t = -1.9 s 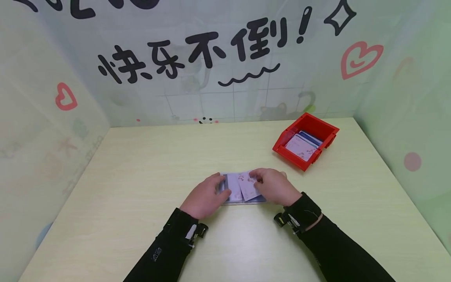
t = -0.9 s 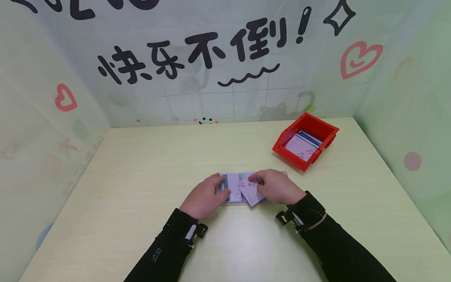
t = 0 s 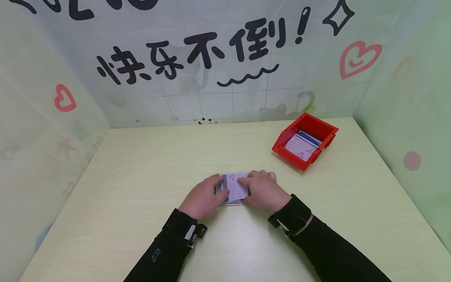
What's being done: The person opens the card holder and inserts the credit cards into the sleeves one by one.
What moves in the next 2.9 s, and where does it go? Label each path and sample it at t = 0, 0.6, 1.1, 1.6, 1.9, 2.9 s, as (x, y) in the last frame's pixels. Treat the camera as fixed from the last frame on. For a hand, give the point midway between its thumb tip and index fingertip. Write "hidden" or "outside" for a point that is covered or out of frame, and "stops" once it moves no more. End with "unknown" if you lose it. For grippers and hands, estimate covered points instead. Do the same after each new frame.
pink floral card: (237, 186) (233, 188) stops
right hand: (236, 190) (234, 193) (232, 197) (231, 196) (233, 191) (287, 147)

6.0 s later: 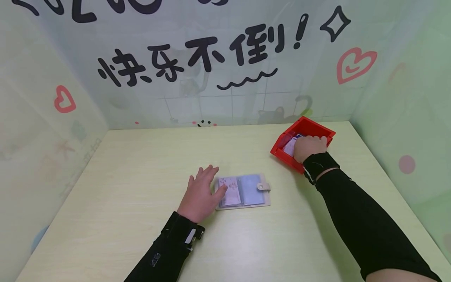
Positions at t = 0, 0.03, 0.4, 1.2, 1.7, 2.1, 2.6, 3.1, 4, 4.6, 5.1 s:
pink floral card: (290, 147) (290, 147) (290, 147) (295, 143) (271, 152) (248, 172) (240, 175) (233, 182) (234, 186) (234, 187) (236, 189)
right hand: (294, 155) (294, 155) (294, 155) (292, 142) (273, 148) (251, 165) (248, 171) (253, 180) (253, 183) stops

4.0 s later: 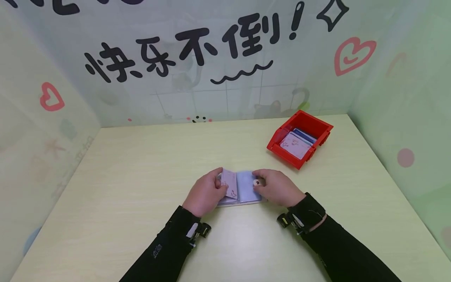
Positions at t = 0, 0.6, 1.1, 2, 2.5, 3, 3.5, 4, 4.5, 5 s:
pink floral card: (229, 184) (230, 185) (231, 187) (234, 185) (237, 185) (241, 186) (245, 186) stops
left hand: (222, 176) (223, 177) (224, 179) (227, 181) (230, 188) (231, 188) (235, 187) (237, 186) stops

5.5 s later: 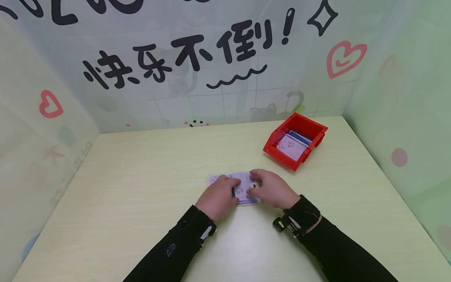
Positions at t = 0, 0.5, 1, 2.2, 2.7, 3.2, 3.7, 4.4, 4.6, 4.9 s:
pink floral card: (244, 187) (244, 188) (244, 186) (235, 185) (229, 188) (225, 189) (225, 188) stops
left hand: (236, 189) (235, 188) (236, 188) (219, 185) (217, 185) (214, 182) (213, 181) stops
right hand: (245, 181) (245, 181) (242, 180) (229, 185) (226, 189) (227, 197) (228, 198) (228, 195) (230, 192) (264, 151)

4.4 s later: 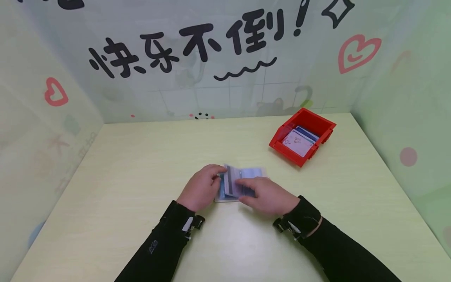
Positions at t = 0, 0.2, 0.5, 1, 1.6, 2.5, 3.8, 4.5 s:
pink floral card: (297, 143) (297, 143) (294, 142) (289, 141) (289, 140) (296, 133) (245, 179) (239, 181)
right hand: (234, 190) (235, 187) (271, 146) (292, 147) (292, 146) (293, 135) (246, 173) (242, 178)

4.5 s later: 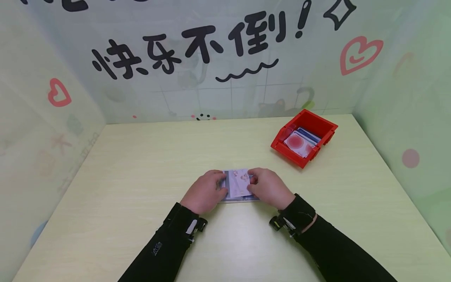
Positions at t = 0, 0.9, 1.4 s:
right hand: (243, 179) (238, 184) (236, 186)

